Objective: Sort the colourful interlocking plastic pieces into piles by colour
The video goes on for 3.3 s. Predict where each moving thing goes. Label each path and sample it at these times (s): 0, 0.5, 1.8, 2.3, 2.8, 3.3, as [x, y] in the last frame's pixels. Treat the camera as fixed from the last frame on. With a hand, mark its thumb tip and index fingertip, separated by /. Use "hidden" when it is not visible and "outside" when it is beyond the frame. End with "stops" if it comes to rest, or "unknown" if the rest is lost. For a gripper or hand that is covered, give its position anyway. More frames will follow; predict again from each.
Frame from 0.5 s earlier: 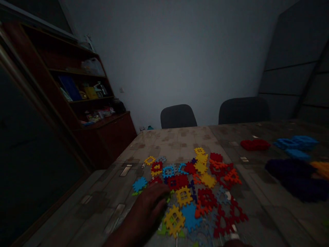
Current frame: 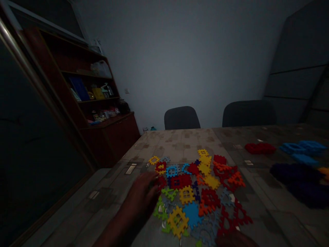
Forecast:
light blue solid square piece: [193, 214] [193, 214] [192, 213] [191, 209] [193, 191] outside
left hand: [156, 188]/[160, 178] [150, 187]/[149, 170] unknown

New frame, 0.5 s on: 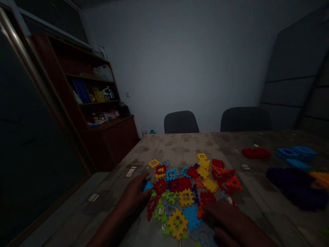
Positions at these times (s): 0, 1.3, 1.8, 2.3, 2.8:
light blue solid square piece: [192, 217] [192, 215] [190, 212] [193, 194] outside
right hand: [214, 224]/[200, 206] [203, 229]/[186, 205] [198, 225]/[182, 200] [196, 188]/[192, 180] [212, 242]/[202, 224]

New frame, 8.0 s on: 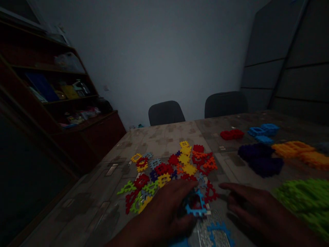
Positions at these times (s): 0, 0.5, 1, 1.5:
light blue square window piece: [196, 204] [179, 180] [177, 177] [201, 214]
left hand: [186, 221]/[197, 185] [172, 191]/[178, 167] [171, 186]/[177, 164] [192, 228]/[206, 194]

